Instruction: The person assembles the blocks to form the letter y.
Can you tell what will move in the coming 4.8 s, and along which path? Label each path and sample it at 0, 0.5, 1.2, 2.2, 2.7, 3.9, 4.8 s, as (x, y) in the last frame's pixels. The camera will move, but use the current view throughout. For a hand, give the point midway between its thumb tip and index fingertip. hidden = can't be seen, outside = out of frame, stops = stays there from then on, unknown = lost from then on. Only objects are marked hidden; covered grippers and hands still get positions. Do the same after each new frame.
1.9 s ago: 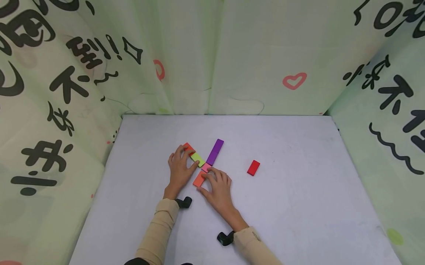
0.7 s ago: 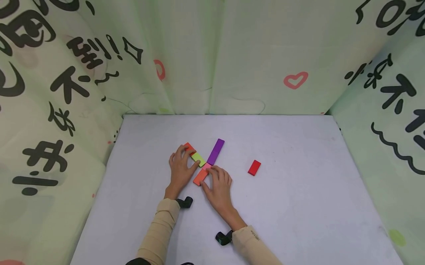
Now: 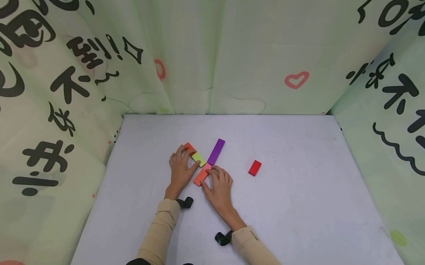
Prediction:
right hand: (210, 175) (210, 175) (208, 176) (208, 176) (208, 176) (239, 169) (257, 167)

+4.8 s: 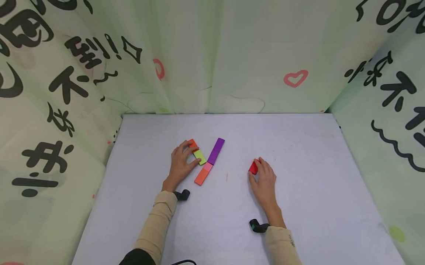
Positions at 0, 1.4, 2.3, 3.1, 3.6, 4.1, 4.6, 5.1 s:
red block: (254, 167) (252, 169) (241, 171) (228, 176) (216, 184) (208, 191) (200, 194) (195, 194)
right hand: (257, 165) (255, 170) (245, 172) (232, 178) (220, 186) (212, 194) (207, 197) (202, 198)

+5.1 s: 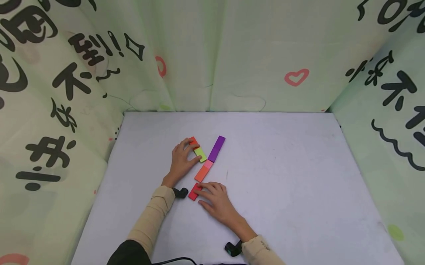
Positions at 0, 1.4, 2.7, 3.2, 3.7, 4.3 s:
right hand: (203, 195) (200, 194) (197, 189) (196, 189) (196, 188) (198, 186)

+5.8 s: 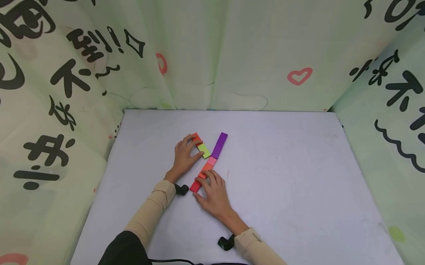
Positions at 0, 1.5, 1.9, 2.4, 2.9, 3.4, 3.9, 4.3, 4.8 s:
left hand: (209, 147) (208, 148) (208, 148) (209, 147) (204, 149) (202, 170) (205, 174) (205, 174) (208, 177)
right hand: (201, 185) (203, 186) (203, 186) (203, 186) (207, 181) (221, 166) (222, 162) (222, 162) (227, 151)

